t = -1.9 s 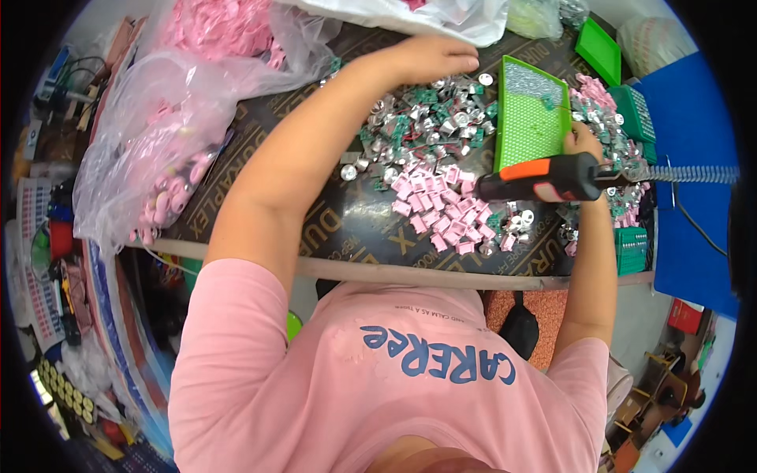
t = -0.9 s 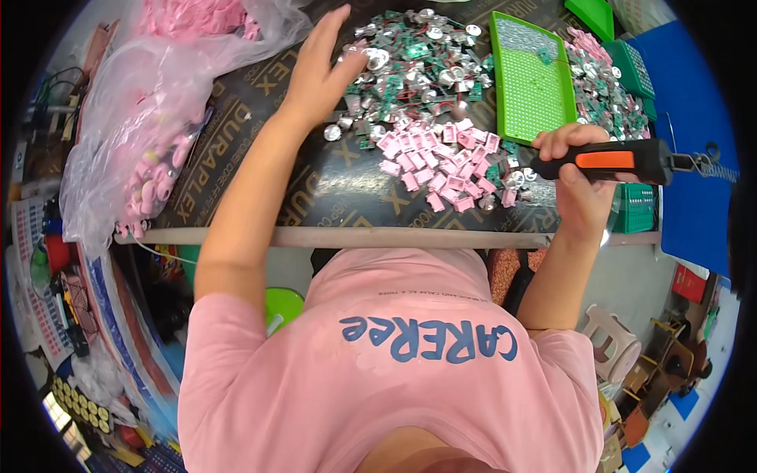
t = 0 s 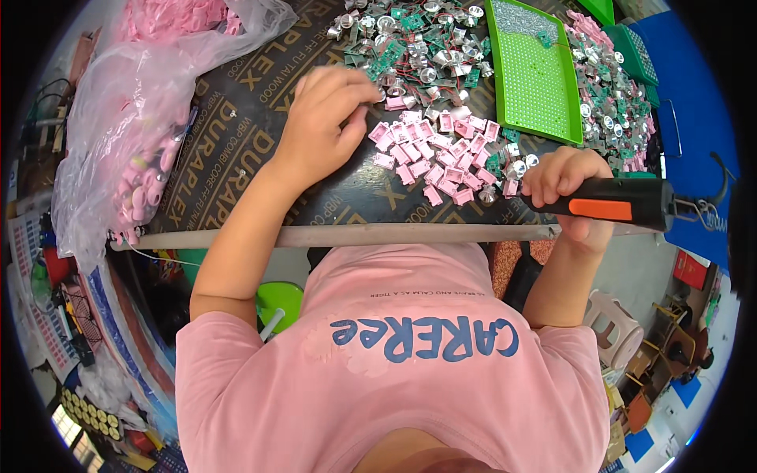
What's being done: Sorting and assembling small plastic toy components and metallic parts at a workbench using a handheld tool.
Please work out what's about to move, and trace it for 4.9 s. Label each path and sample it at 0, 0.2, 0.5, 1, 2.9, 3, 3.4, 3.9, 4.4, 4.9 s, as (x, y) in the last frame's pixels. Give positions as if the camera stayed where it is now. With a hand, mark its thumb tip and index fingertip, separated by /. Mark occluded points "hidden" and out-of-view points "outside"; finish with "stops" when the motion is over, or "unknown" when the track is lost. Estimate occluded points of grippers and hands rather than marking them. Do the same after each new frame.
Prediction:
black and orange electric screwdriver: (601, 201) (584, 194) (572, 162) (575, 120) stops
small pink plastic housing: (395, 103) (395, 103) (376, 120) (345, 149) hidden hidden hidden hidden hidden hidden
left hand: (367, 114)/(378, 94) (377, 119)/(385, 108) (390, 110)/(384, 106) (347, 152)/(342, 141) (368, 169)/(372, 133) (367, 169)/(370, 135) (367, 171)/(370, 141) (360, 183)/(371, 166) (364, 178)/(373, 151) (368, 192)/(378, 175)
right hand: (580, 252)/(566, 186) (557, 240)/(546, 173) (519, 197)/(542, 167) (401, 188)/(383, 166) (388, 163)/(384, 146) (390, 166)/(383, 151) (393, 168)/(385, 153) (387, 168)/(383, 155) (390, 177)/(386, 159) (397, 175)/(390, 159)

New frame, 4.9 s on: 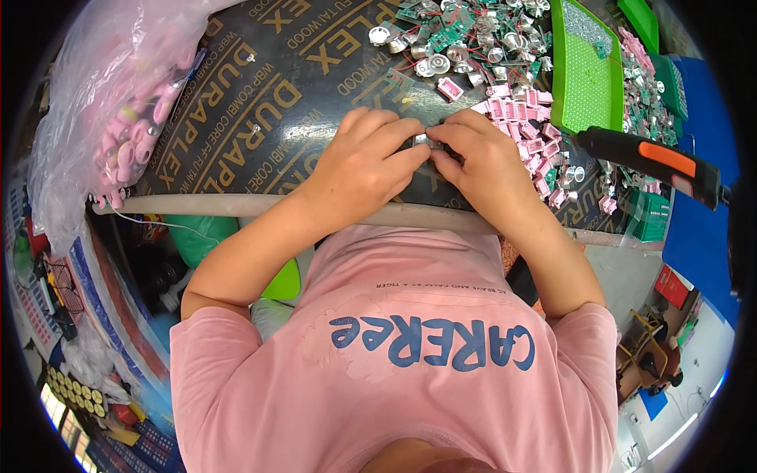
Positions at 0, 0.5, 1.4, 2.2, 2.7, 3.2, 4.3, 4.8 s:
black and orange electric screwdriver: (653, 158) (653, 158) (672, 151) (660, 153) (655, 150) (652, 160) (609, 153) (599, 155)
small green circuit board with wired reflector: (421, 140) (465, 146) (468, 156) stops
left hand: (406, 168)/(424, 151) (444, 165)/(460, 152) (451, 168)/(470, 158) (450, 167)/(469, 158) (453, 170)/(468, 160) (455, 171)/(469, 159) (456, 176)/(465, 162) (460, 178)/(466, 165)
right hand: (441, 154)/(436, 135) (668, 214)/(703, 227) (661, 137)/(663, 126) (626, 125)/(648, 130) (624, 124)/(643, 127) (618, 117)/(632, 129) (535, 121)/(567, 123) (504, 135)/(549, 124)

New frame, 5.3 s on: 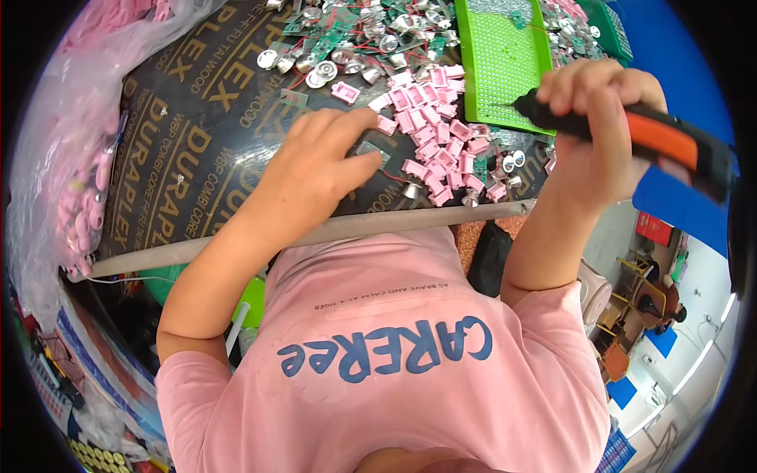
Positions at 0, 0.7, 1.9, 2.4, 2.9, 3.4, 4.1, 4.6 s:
black and orange electric screwdriver: (627, 130) (598, 106) (587, 109) (571, 137) (484, 124) (484, 137) (603, 124) (600, 90)
small green circuit board with wired reflector: (374, 155) (373, 153) (386, 152) (390, 151) (393, 150) (393, 151) (259, 112) (163, 104)
left hand: (358, 171)/(372, 155) (372, 177)/(382, 164) (372, 181)/(379, 162) (374, 184)/(386, 163) (377, 182)/(385, 164) (386, 186)/(382, 172) (251, 136)/(252, 117) (287, 111)/(285, 100)
right hand: (585, 85)/(620, 91) (531, 71)/(553, 78) (543, 78)/(568, 81) (587, 117)/(591, 107) (421, 119)/(472, 98) (410, 134)/(459, 109) (609, 102)/(611, 95) (574, 55)/(592, 60)

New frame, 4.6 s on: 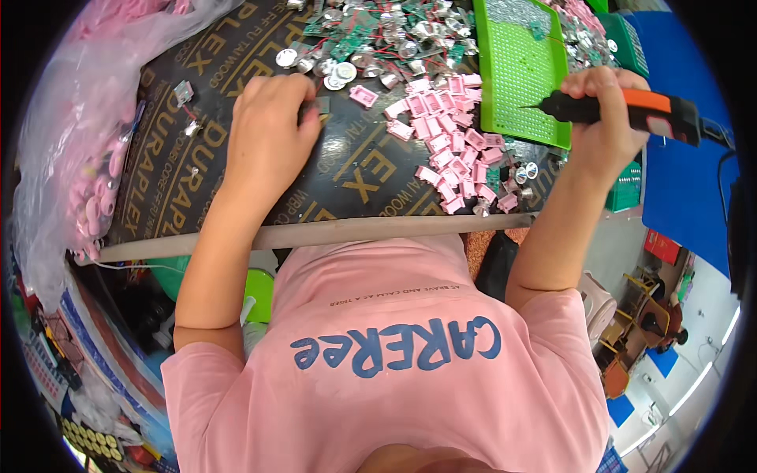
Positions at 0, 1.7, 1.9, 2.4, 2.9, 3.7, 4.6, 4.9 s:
black and orange electric screwdriver: (621, 112) (599, 135) (599, 135) (599, 135) (599, 135) (599, 135) (609, 124) (605, 129)
small green circuit board with wired reflector: hidden (412, 201) (445, 191) (429, 172) (363, 153) (362, 150) (408, 156) (408, 155)
small pink plastic housing: (400, 130) (400, 130) (390, 137) (367, 156) hidden hidden hidden hidden
left hand: (309, 109)/(307, 98) (391, 158)/(400, 129) (388, 142)/(406, 125) (358, 168)/(366, 137) (353, 166)/(358, 132) (346, 181)/(361, 160) (394, 178)/(403, 162) unknown
right hand: (596, 73)/(614, 80) (419, 213)/(428, 194) (438, 213)/(446, 181) (427, 187)/(422, 153) (377, 166)/(367, 145) (378, 163)/(370, 142) (567, 98)/(590, 90) (562, 95)/(586, 98)

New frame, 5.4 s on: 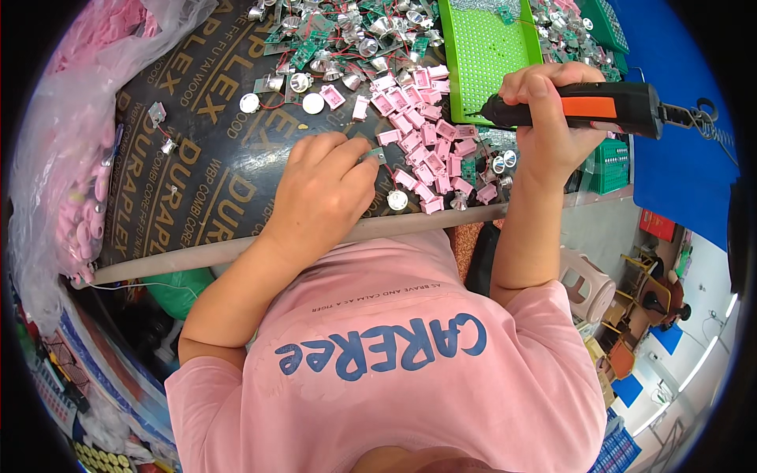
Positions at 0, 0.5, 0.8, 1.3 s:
black and orange electric screwdriver: (574, 109) (603, 122) (541, 130) (492, 120)
right hand: (522, 75)/(554, 74) (577, 87)/(601, 82) (491, 115)/(526, 80) (385, 126)/(442, 83)

